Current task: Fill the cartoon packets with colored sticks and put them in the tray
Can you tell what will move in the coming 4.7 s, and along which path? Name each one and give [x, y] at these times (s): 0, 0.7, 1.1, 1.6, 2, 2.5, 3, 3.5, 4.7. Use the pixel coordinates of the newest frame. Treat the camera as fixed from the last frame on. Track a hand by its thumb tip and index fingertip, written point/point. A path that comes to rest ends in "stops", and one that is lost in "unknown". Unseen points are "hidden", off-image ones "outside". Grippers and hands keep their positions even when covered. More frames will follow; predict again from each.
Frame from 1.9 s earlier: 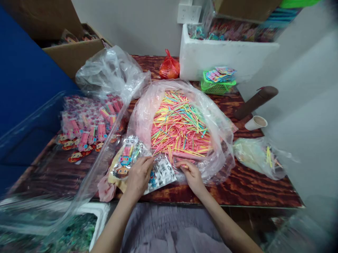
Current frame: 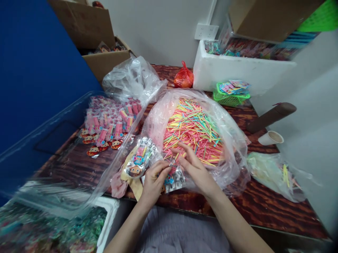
cartoon foil packet: [170, 172] [143, 154] [144, 152] [140, 157] stops
bunch of colored sticks: hidden hidden hidden hidden hidden hidden [198, 152] [203, 152] [195, 172]
left hand: [170, 167]/[174, 168] [139, 154]/[141, 155] [140, 150]/[137, 142] [147, 160]/[148, 148] [147, 158]/[147, 148] [170, 183]/[174, 173] [168, 181]/[171, 169] [181, 168]/[184, 153] [166, 171]/[164, 158]
right hand: [180, 156]/[176, 147] [184, 161]/[180, 162] [189, 149]/[188, 150] [190, 150]/[189, 155] [178, 157]/[183, 157] [181, 158]/[180, 157] [195, 150]/[195, 149] [202, 153]/[197, 154] [191, 171]/[187, 173]

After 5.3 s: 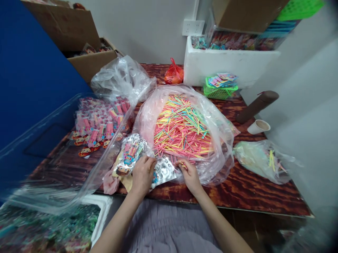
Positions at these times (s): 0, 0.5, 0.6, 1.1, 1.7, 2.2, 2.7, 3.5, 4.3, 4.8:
cartoon foil packet: [158, 172] [158, 171] [162, 170] [164, 173] [145, 179] [133, 155] [133, 153] [128, 149] [128, 155] [128, 155]
bunch of colored sticks: [183, 166] [191, 155] [190, 149] [172, 157] [146, 173] hidden hidden hidden hidden hidden
bunch of colored sticks: hidden hidden hidden hidden hidden hidden hidden [181, 141] [185, 163] [185, 150]
left hand: [155, 161]/[156, 163] [155, 162]/[158, 163] [159, 163]/[162, 165] [164, 166]/[167, 168] [144, 169]/[147, 168] [131, 154]/[134, 152] [128, 151]/[131, 149] [139, 152]/[139, 144] [183, 149]/[188, 148] [185, 161]/[185, 144]
right hand: [180, 165]/[176, 166] [188, 153]/[185, 153] [190, 144]/[189, 145] [167, 157]/[165, 156] [146, 178]/[142, 169] [162, 153]/[154, 148] [162, 151]/[157, 147] [181, 139]/[182, 141] [179, 160]/[180, 160] [183, 160]/[179, 159]

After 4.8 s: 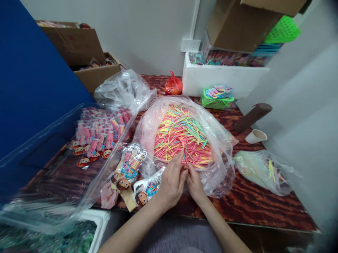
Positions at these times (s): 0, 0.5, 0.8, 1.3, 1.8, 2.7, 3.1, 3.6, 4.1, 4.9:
cartoon foil packet: [151, 188] [151, 188] [151, 188] [159, 184] [151, 179] [142, 178] [151, 183] [164, 183] [159, 182] [133, 161]
bunch of colored sticks: [185, 161] [184, 169] [183, 173] [179, 174] [181, 175] [180, 175] [180, 175] [178, 155] [167, 167] hidden
left hand: [186, 173]/[186, 155] [186, 185]/[188, 168] [162, 179]/[162, 168] [156, 175]/[157, 178] [147, 169]/[149, 164] [145, 164]/[144, 169] [153, 171]/[153, 173] [166, 173]/[167, 182] [162, 173]/[167, 170] [131, 155]/[131, 151]
right hand: [183, 172]/[179, 170] [180, 176]/[176, 170] [180, 174]/[177, 175] [178, 174]/[174, 177] [178, 174]/[174, 177] [177, 175]/[174, 177] [178, 174]/[174, 178] [178, 148]/[175, 150] [172, 163]/[170, 151] [183, 163]/[179, 164]

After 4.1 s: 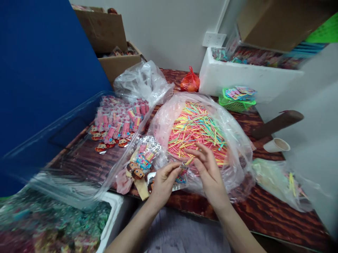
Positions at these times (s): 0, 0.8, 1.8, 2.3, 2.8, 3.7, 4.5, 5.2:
cartoon foil packet: [178, 176] [148, 152] [147, 151] [143, 151] [145, 157] stops
cartoon foil packet: hidden [169, 181] [169, 181] [169, 181] [169, 181] [169, 181] [168, 174] [178, 180]
bunch of colored sticks: hidden hidden hidden [210, 127] [204, 171] [203, 175] [205, 174] [199, 155]
left hand: [180, 168]/[184, 166] [147, 146]/[146, 142] [150, 153]/[150, 145] [161, 156]/[161, 148] [203, 161]/[206, 157] [173, 172]/[172, 164] [165, 165]/[168, 160] [179, 173]/[181, 174]
right hand: [195, 159]/[192, 148] [199, 161]/[194, 161] [212, 132]/[209, 130] [208, 131]/[210, 134] [194, 169]/[196, 172] [198, 174]/[194, 175] [199, 172]/[196, 171] [200, 148]/[198, 148]

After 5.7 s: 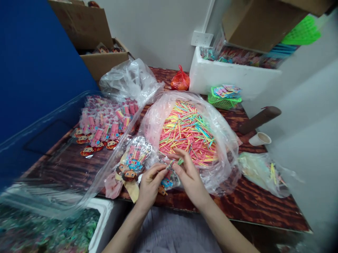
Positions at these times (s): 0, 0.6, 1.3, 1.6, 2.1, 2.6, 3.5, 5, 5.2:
cartoon foil packet: [168, 179] [140, 162] [140, 153] [139, 153] [140, 153] [135, 158] stops
bunch of colored sticks: hidden hidden hidden hidden hidden [192, 136] [195, 153] [190, 173] [190, 174]
left hand: [167, 170]/[169, 169] [142, 163]/[141, 161] [140, 144]/[140, 149] [139, 145]/[140, 147] [139, 148]/[135, 140] [148, 152]/[146, 143] [182, 158]/[183, 151] [156, 166]/[161, 157] [157, 166]/[159, 162]
right hand: [174, 164]/[173, 153] [184, 161]/[181, 158] [187, 152]/[186, 153] [181, 151]/[177, 144] [178, 146]/[177, 146] [188, 137]/[190, 140] [192, 156]/[190, 155] [186, 172]/[181, 174] [186, 173]/[181, 175]

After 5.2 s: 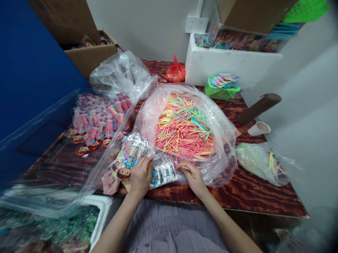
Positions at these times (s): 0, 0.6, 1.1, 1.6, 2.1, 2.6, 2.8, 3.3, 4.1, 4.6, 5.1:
cartoon foil packet: [157, 174] [154, 173] [158, 172] [161, 173] [162, 172] [155, 171] [146, 172] [133, 151] [127, 157] stops
cartoon foil packet: hidden hidden hidden hidden hidden hidden hidden [155, 175] [159, 174] [155, 171] [171, 145]
bunch of colored sticks: [185, 168] [190, 161] [192, 154] [178, 149] [172, 150] [159, 158] [149, 166] hidden hidden hidden hidden
bunch of colored sticks: hidden hidden hidden hidden hidden hidden hidden hidden hidden [197, 139] [180, 155]
left hand: [152, 162]/[154, 157] [147, 161]/[152, 155] [158, 163]/[162, 161] [163, 166]/[165, 170] [163, 166]/[165, 168] [156, 164]/[158, 160] [149, 162]/[151, 158] [129, 150]/[127, 140] [157, 165]/[159, 168] [152, 160]/[156, 161] [170, 137]/[172, 141]
right hand: [181, 167]/[177, 170] [191, 163]/[187, 166] [186, 149]/[187, 151] [175, 141]/[174, 142] [171, 142]/[167, 145] [162, 150]/[159, 150] [156, 157]/[151, 159] [188, 156]/[186, 157] [186, 150]/[184, 150] [192, 134]/[194, 137] [178, 153]/[176, 155]

